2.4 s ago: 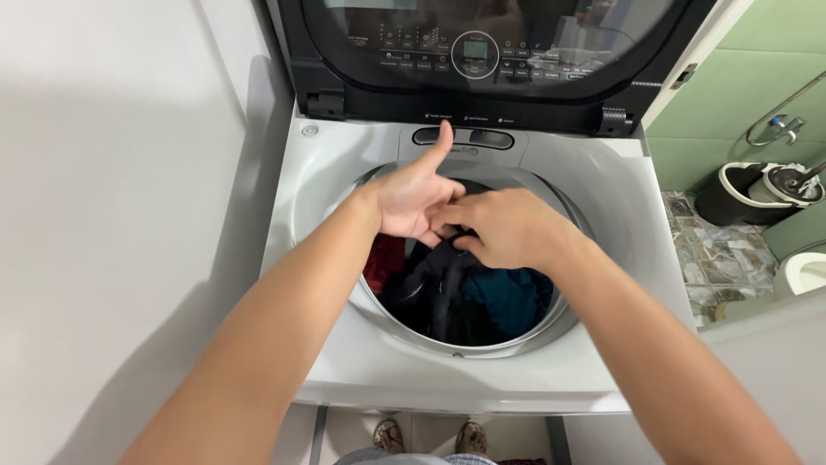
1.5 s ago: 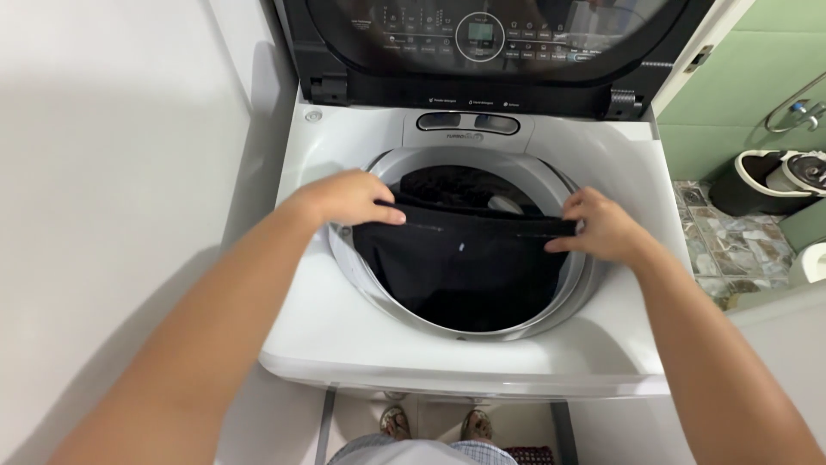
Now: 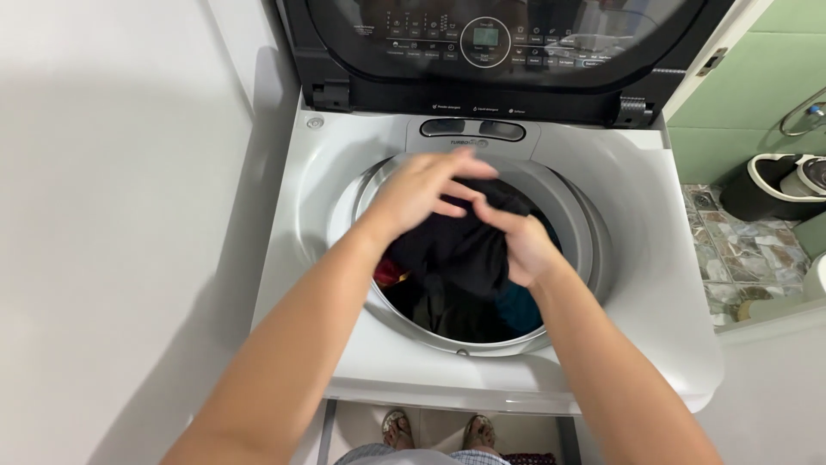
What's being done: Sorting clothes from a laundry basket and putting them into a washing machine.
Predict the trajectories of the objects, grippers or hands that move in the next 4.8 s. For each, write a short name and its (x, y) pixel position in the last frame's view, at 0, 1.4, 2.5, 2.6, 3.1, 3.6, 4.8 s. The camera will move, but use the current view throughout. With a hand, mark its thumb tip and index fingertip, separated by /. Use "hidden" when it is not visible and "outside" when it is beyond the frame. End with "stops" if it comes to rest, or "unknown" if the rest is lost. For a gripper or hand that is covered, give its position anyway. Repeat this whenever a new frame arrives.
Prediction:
black garment: (462, 245) (478, 271) (436, 214) stops
left hand: (465, 147)/(487, 168) (413, 248)/(406, 245) (625, 325)/(619, 322) (680, 404)/(677, 398) outside outside outside
right hand: (481, 209)/(462, 198) (534, 250)/(542, 250) (684, 363)/(682, 355) (715, 435)/(713, 430) outside outside outside

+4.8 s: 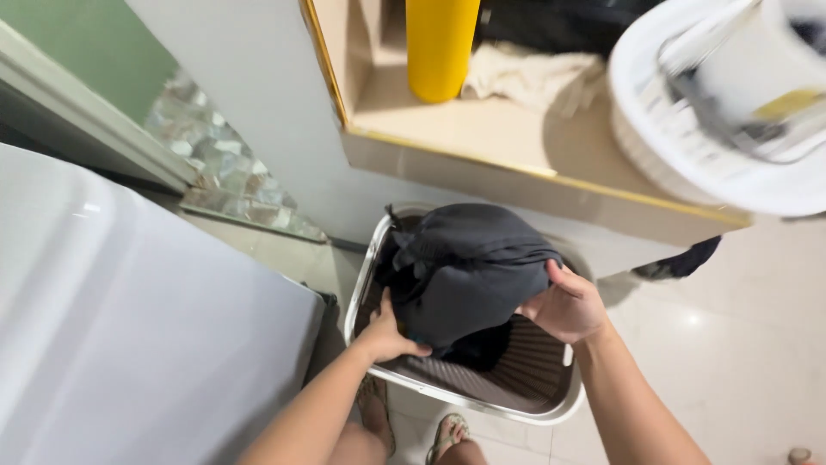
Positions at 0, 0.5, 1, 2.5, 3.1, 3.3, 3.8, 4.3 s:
dark gray shorts: (467, 271) (462, 298) outside outside outside outside outside outside
left hand: (427, 352)/(384, 283) (418, 285)/(415, 258) outside outside outside outside outside outside
right hand: (552, 261)/(511, 248) (591, 201)/(497, 212) outside/(44, 196) outside outside outside outside outside

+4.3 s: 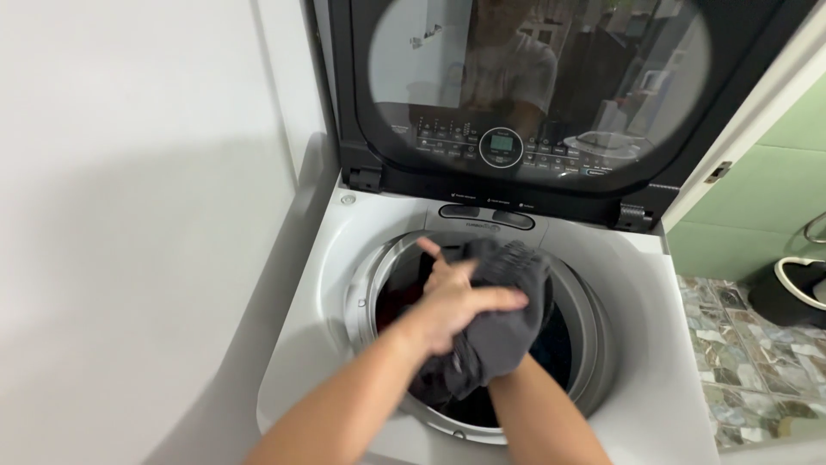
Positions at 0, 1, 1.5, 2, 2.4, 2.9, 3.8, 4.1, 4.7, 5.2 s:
dark gray shorts: (490, 323) (481, 290) (483, 285) (520, 335) (452, 306) (485, 251) (505, 307) (440, 316) (445, 300) (486, 295)
left hand: (515, 297)/(507, 267) (496, 320)/(494, 320) (336, 225)/(369, 214) (516, 292)/(554, 313) (385, 247)/(424, 257) (360, 225)/(412, 227) (423, 265)/(440, 261) (396, 273)/(424, 266) (399, 289)/(429, 279) (396, 291)/(428, 277)
right hand: (511, 262)/(427, 250) (514, 253)/(498, 257) (646, 237)/(627, 248) (488, 272)/(469, 279) (509, 277)/(490, 277) (610, 219)/(609, 210) (582, 203)/(578, 223) (518, 253)/(516, 233) (517, 311)/(505, 302) (640, 226)/(628, 219)

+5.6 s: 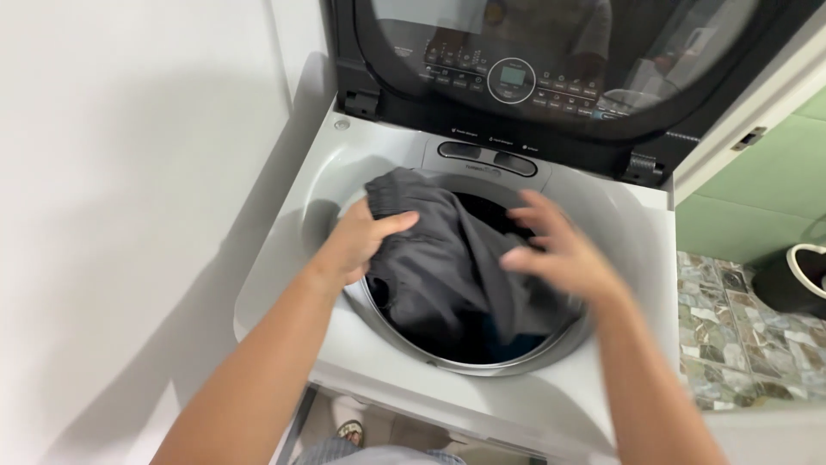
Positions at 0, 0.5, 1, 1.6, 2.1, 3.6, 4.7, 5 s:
dark gray shorts: (452, 265) (409, 254) (412, 221) (453, 206) (472, 224) (453, 274) (486, 268) (466, 266)
left hand: (413, 217)/(415, 201) (332, 191)/(339, 188) (335, 158)/(361, 158) (306, 151)/(326, 155) (344, 148)/(356, 153) (373, 189)/(382, 206) (438, 213)/(441, 224) (432, 183)/(445, 203)
right hand: (507, 259)/(527, 194) (578, 246)/(585, 248) (488, 276)/(480, 260) (658, 213)/(610, 186) (671, 204)/(655, 206) (597, 254)/(563, 253) (576, 214)/(581, 224) (549, 218)/(580, 213)

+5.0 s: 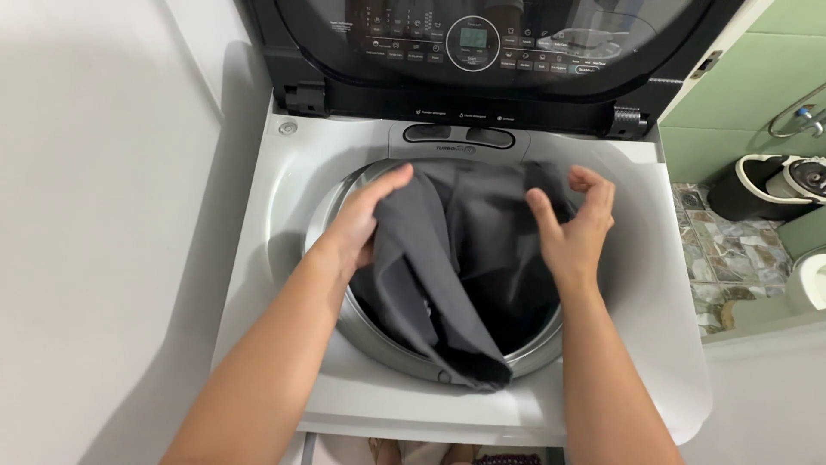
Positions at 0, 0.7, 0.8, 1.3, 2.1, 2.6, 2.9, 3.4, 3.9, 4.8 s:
dark gray shorts: (458, 258) (525, 248) (532, 253) (525, 325) (451, 256) (443, 268) (416, 329) (470, 290) (448, 356) (448, 356)
light gray underwear with black waistband: hidden hidden hidden hidden hidden hidden (402, 260) (374, 191) (456, 231) (473, 220)
left hand: (407, 172)/(424, 191) (418, 238)/(423, 259) (420, 226)/(439, 232) (390, 194)/(425, 209) (333, 178)/(367, 178) (367, 181)/(393, 191) (436, 208)/(446, 212) (327, 91)/(324, 43) (454, 186)/(489, 150) (395, 221)/(417, 222)
right hand: (539, 191)/(572, 181) (603, 167)/(576, 155) (618, 166)/(587, 153) (651, 181)/(619, 173) (566, 235)/(558, 204) (547, 257)/(590, 233) (440, 263)/(442, 229) (534, 237)/(536, 226) (443, 251)/(457, 216) (561, 204)/(531, 193)

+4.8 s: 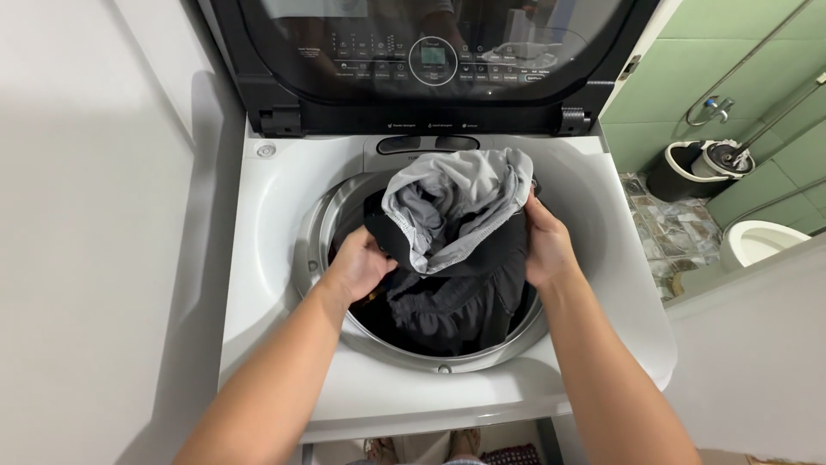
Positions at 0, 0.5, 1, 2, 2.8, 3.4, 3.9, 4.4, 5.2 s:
light gray underwear with black waistband: (454, 213) (401, 231) (431, 243) (435, 232) (402, 208) (405, 235) (409, 232) (412, 205) (424, 196)
left hand: (382, 222)/(402, 221) (353, 206)/(379, 207) (396, 253)/(369, 203) (397, 157)/(439, 169) (270, 157)/(335, 144) (361, 188)/(394, 171) (367, 209)/(404, 207) (354, 172)/(400, 171) (323, 135)/(339, 136)
right hand: (531, 190)/(504, 183) (454, 248)/(443, 251) (482, 207)/(478, 229) (500, 186)/(478, 176) (561, 128)/(552, 140) (488, 189)/(462, 194) (476, 175)/(474, 175) (490, 166)/(473, 164) (550, 140)/(554, 121)

